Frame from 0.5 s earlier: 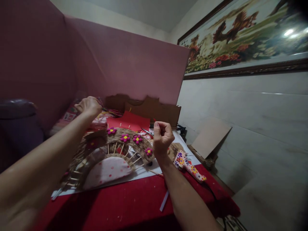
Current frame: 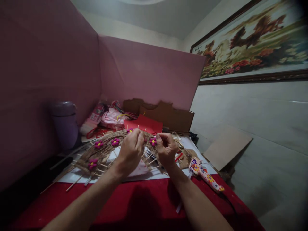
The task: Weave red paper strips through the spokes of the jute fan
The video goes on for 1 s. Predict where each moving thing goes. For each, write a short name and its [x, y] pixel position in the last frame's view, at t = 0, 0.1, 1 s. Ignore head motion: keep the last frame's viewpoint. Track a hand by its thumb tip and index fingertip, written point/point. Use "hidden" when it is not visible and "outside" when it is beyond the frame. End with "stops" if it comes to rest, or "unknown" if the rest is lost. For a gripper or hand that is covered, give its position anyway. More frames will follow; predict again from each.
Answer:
thin red paper strip: hidden [149, 137] [139, 147]
left hand: [144, 130]/[142, 141] [144, 137]/[142, 148] [139, 147]/[139, 152]
right hand: [157, 137]/[157, 137] [153, 140]/[153, 140] [143, 152]/[140, 151]

